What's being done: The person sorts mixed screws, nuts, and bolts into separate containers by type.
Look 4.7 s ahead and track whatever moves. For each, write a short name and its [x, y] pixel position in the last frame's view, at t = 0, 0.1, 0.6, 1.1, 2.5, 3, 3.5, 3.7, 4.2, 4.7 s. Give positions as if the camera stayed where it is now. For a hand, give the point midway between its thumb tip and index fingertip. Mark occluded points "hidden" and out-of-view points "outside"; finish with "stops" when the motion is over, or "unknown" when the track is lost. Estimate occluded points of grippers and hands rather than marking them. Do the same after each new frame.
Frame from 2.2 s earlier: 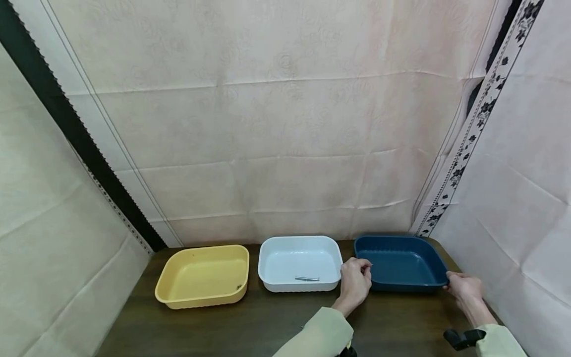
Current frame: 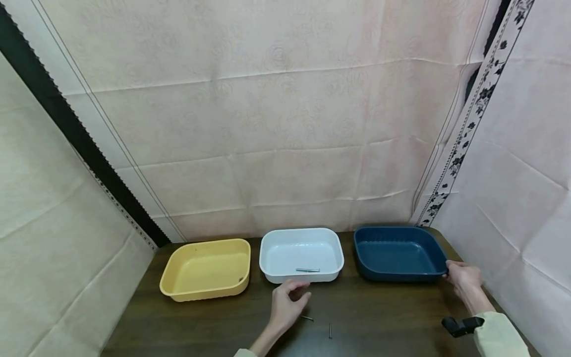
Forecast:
small dark screw: [308, 318] [308, 318] [308, 318] [308, 318] [311, 317] [322, 305] [333, 292] [342, 284] [365, 268] [376, 261]
left hand: [308, 289] [307, 293] [306, 307] [308, 312] [311, 316] [312, 315] [331, 292] [340, 284] [363, 267] [374, 261]

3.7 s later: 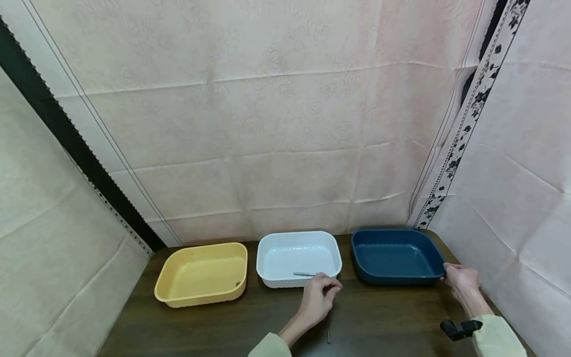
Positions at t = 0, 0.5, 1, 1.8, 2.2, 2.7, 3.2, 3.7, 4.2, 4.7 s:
small dark screw: [341, 288] [364, 271] [374, 264] hidden hidden hidden hidden hidden hidden hidden
small dark screw: [328, 335] [328, 335] [328, 335] [328, 335] [328, 335] [328, 335] [328, 335] [328, 335] [328, 335] [337, 322]
left hand: [339, 288] [361, 270] [372, 264] [373, 260] [354, 258] [324, 283] [323, 312] [329, 324] [331, 331] [331, 333]

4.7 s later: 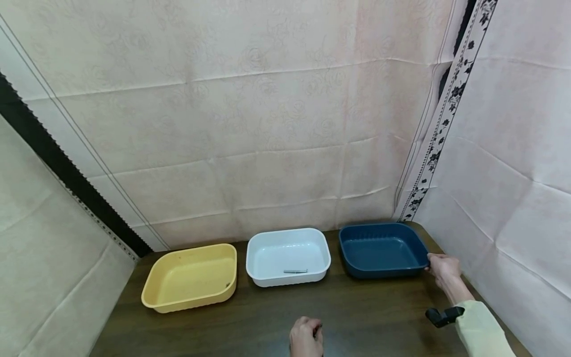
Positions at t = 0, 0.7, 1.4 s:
small dark screw: [327, 317] [338, 298] [363, 257]
left hand: [321, 328] [337, 299] [361, 259]

